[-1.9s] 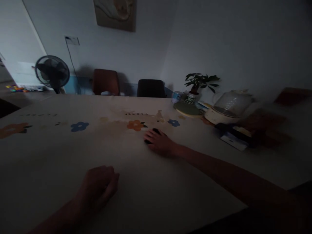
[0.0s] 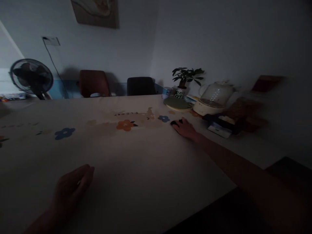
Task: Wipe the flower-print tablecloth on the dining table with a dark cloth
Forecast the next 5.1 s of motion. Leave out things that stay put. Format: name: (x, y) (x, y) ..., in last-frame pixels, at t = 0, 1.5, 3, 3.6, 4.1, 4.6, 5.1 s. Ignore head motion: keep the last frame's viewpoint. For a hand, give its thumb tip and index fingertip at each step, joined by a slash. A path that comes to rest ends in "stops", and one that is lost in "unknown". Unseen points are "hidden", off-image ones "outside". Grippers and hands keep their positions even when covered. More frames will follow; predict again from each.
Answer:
dark wiping cloth: (177, 124) (61, 155) (17, 169) (91, 155) (71, 157) (35, 150) (102, 161)
right hand: (172, 124)/(173, 121) (56, 153)/(52, 154) (2, 190)/outside (83, 142)/(85, 150) (66, 169)/(61, 153) (30, 154)/(32, 149) (104, 178)/(100, 180)

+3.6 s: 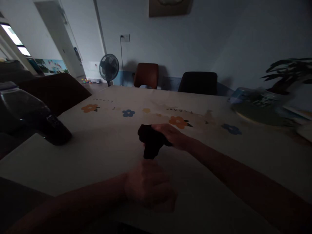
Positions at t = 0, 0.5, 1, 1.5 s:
dark wiping cloth: (152, 140) (133, 135) (112, 120) (158, 149)
left hand: (172, 189)/(164, 197) (177, 192)/(165, 199) (161, 162)/(155, 173) (167, 170)/(155, 180)
right hand: (150, 126)/(146, 133) (129, 142)/(127, 129) (110, 122)/(110, 119) (157, 165)/(155, 164)

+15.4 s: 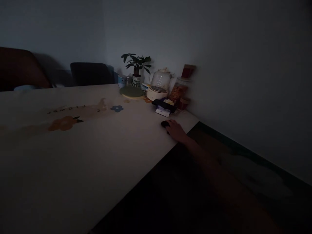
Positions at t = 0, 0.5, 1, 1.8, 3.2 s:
dark wiping cloth: (166, 125) (141, 128) (55, 149) hidden (33, 175)
right hand: (167, 126)/(164, 121) (141, 131)/(139, 124) (56, 156)/(50, 149) unknown

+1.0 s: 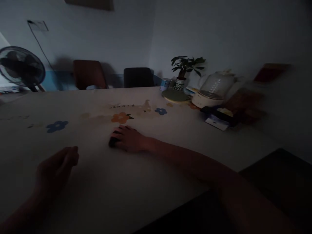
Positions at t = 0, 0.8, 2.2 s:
dark wiping cloth: (116, 139) hidden (105, 156)
left hand: (76, 151)/(72, 164) (50, 145)/(52, 155) (82, 149)/(89, 143)

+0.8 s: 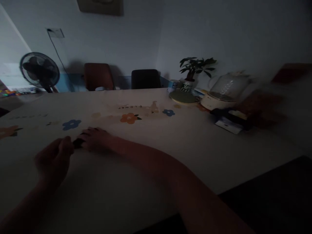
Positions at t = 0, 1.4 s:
left hand: (69, 141)/(70, 150) (96, 146)/(101, 141)

